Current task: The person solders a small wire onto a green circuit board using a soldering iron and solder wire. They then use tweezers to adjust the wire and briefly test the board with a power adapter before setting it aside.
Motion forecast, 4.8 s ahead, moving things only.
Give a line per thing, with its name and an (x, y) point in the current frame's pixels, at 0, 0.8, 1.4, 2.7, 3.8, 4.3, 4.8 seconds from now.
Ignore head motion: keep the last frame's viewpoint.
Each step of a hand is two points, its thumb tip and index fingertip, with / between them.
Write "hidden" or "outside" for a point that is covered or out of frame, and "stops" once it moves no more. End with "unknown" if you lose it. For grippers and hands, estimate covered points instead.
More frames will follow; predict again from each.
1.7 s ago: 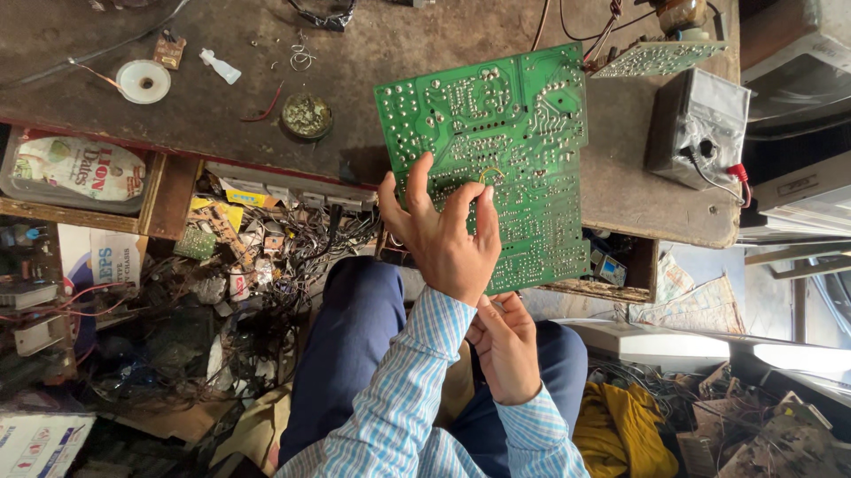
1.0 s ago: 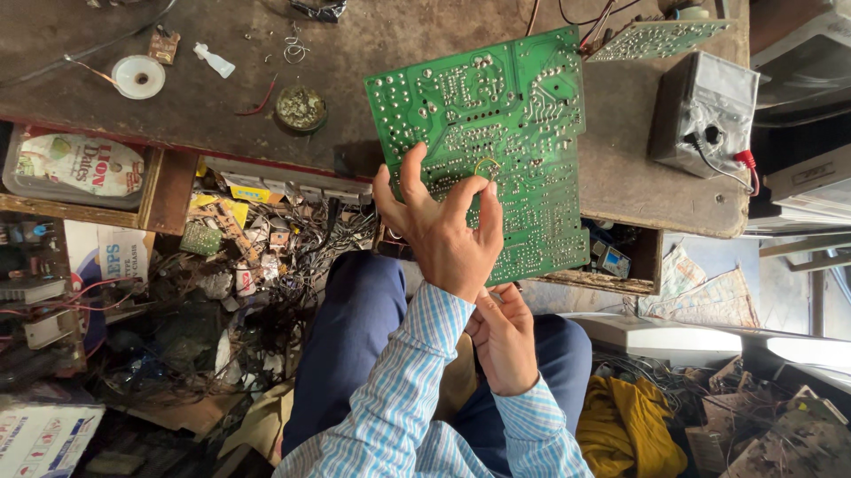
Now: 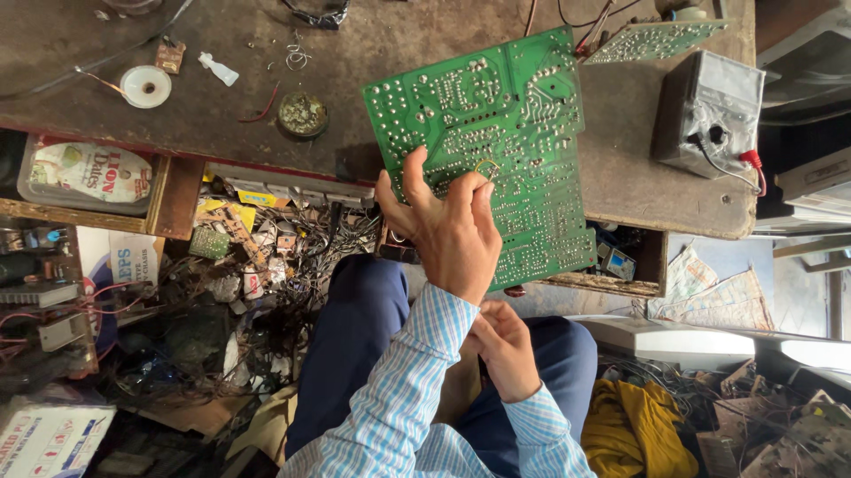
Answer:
large green circuit board: (484, 155) (485, 155) (487, 154) (489, 155) (489, 156) (487, 155) (513, 147)
yellow soldering iron: hidden hidden hidden hidden hidden (673, 392) (519, 123)
small yellow wire: (487, 167) (488, 169) (493, 170) (486, 168) (486, 168) (485, 168) (508, 155)
left hand: (489, 189)/(481, 187) (489, 192)/(482, 189) (493, 195)/(489, 191) (489, 189)/(488, 185) (488, 187)/(486, 188) (491, 189)/(490, 185) (509, 190)/(510, 172)
right hand: (477, 311)/(473, 305) (491, 354)/(491, 354) (509, 201)/(512, 178) (505, 279)/(515, 268) (477, 235)/(469, 233) (692, 452)/(684, 405) (547, 162)/(554, 126)

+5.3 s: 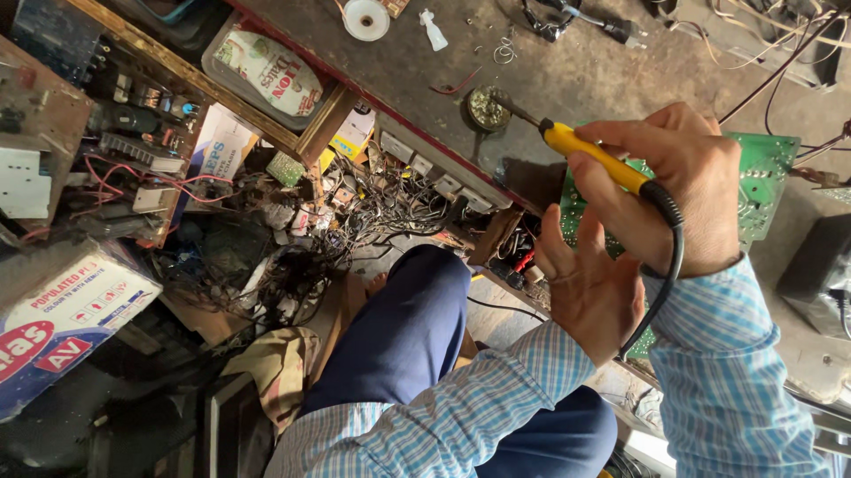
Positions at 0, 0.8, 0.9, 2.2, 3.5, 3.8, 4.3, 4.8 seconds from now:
large green circuit board: (672, 219) (667, 230) (663, 230) (679, 224) (635, 226) stops
yellow soldering iron: (580, 149) (715, 113) (724, 120) (573, 98) (826, 428) (762, 417) (735, 383) (732, 376)
left hand: (638, 272)/(645, 245) (634, 277)/(652, 254) (633, 273)/(651, 254) (635, 279)/(640, 258) (620, 266)/(631, 262) stops
right hand: (586, 161)/(591, 125) (748, 137)/(739, 105) (752, 135)/(750, 110) (573, 107)/(575, 86) outside (798, 451)/(798, 450) (752, 403)/(762, 404) (755, 400)/(763, 394)

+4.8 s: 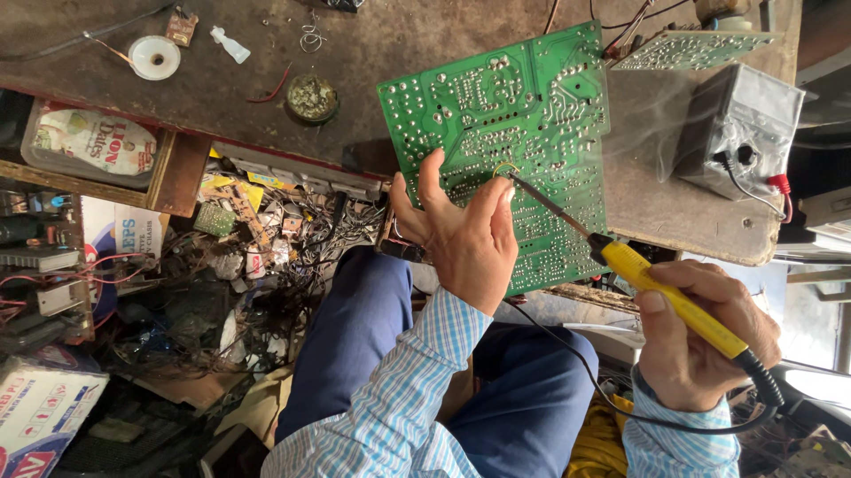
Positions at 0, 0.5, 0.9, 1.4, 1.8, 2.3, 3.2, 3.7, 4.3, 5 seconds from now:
yellow soldering iron: (632, 268) (636, 270) (634, 270) (631, 269) (632, 267) (663, 280) (666, 288) (666, 287) (658, 286) (641, 276)
right hand: (654, 284)/(665, 276) (660, 288)/(673, 282) (656, 289)/(668, 283) (654, 282)/(666, 276) (657, 278)/(665, 272) (694, 301)/(702, 295) (694, 310)/(702, 303) (695, 309)/(703, 302) (686, 303)/(693, 297) (662, 295)/(674, 286)

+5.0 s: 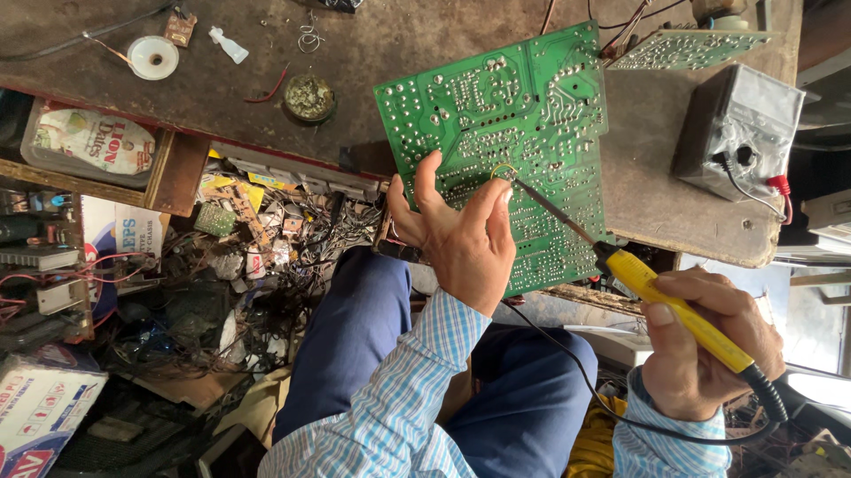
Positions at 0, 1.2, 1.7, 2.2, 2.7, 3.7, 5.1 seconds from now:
large green circuit board: (497, 155) (498, 154) (495, 155) (495, 154) (495, 154) (497, 158) (506, 180)
yellow soldering iron: (637, 276) (626, 273) (657, 288) (676, 300) (689, 308) (689, 309) (624, 385)
small yellow wire: (504, 169) (502, 166) (502, 167) (500, 166) (500, 167) (502, 169) (507, 201)
left hand: (505, 196)/(507, 191) (502, 197)/(505, 190) (501, 198)/(506, 190) (500, 198)/(504, 191) (504, 196)/(503, 190) (503, 197)/(502, 192) (415, 212)/(392, 191)
right hand: (658, 295)/(670, 286) (643, 288)/(654, 281) (686, 308)/(693, 300) (710, 323)/(714, 316) (722, 332)/(726, 331) (722, 333)/(726, 332) (598, 376)/(629, 378)

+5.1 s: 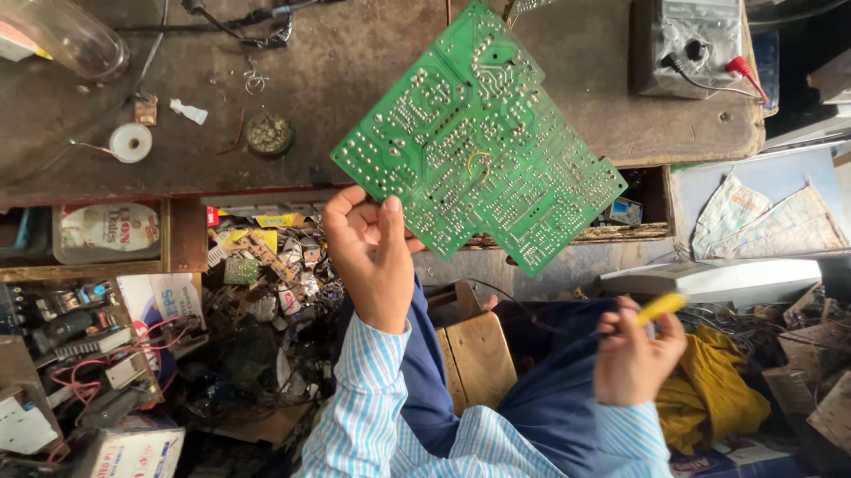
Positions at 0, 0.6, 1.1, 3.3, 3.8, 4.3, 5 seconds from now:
large green circuit board: (479, 146) (484, 141) (491, 139) (513, 139) stops
small yellow wire: (476, 163) (480, 162) (477, 169) (506, 143) stops
black power cord with white connector: (253, 24) (253, 24) (253, 24) hidden hidden hidden outside
left hand: (393, 200)/(368, 188) (396, 209)/(372, 192) (389, 232)/(363, 206) unknown
right hand: (630, 308)/(663, 301) (506, 207)/(512, 198) (511, 180)/(513, 176) (564, 294)/(568, 294) (544, 270)/(544, 269) outside/(629, 463) outside

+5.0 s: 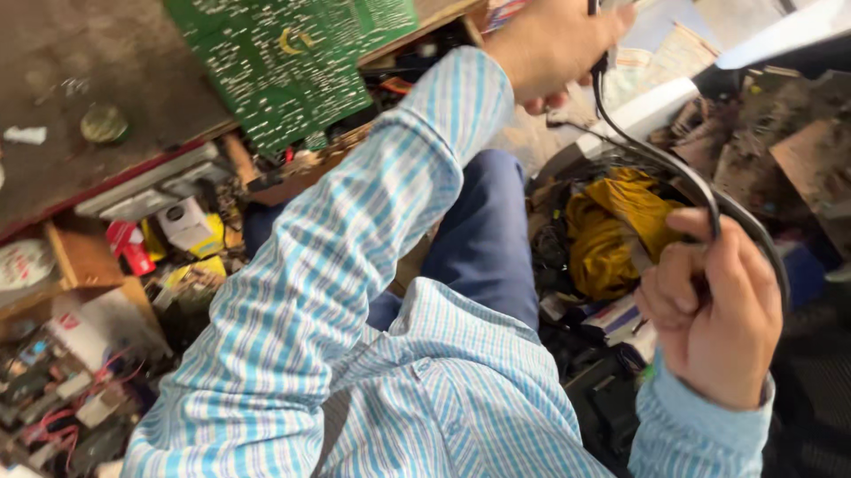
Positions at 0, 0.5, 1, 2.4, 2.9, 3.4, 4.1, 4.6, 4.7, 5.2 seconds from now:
large green circuit board: (286, 46) (286, 46) (286, 46) (286, 46) (286, 8) (296, 21) outside outside outside outside
small yellow wire: (295, 40) (295, 40) (295, 40) (295, 40) outside (307, 41) hidden hidden hidden hidden
black power cord with white connector: (652, 153) (845, 27) hidden (212, 160) (187, 120) (208, 136) (154, 114) (112, 19) (129, 13) (142, 23)
left hand: (624, 19)/(599, 51) (553, 17)/(551, 30) (470, 203)/(469, 188) (244, 163)/(274, 161) (221, 128)/(258, 124) (248, 141)/(280, 145) (204, 128)/(238, 124) (234, 40)/outside (244, 29)/outside (251, 37)/(246, 15)
right hand: (737, 242)/(678, 221) outside unknown

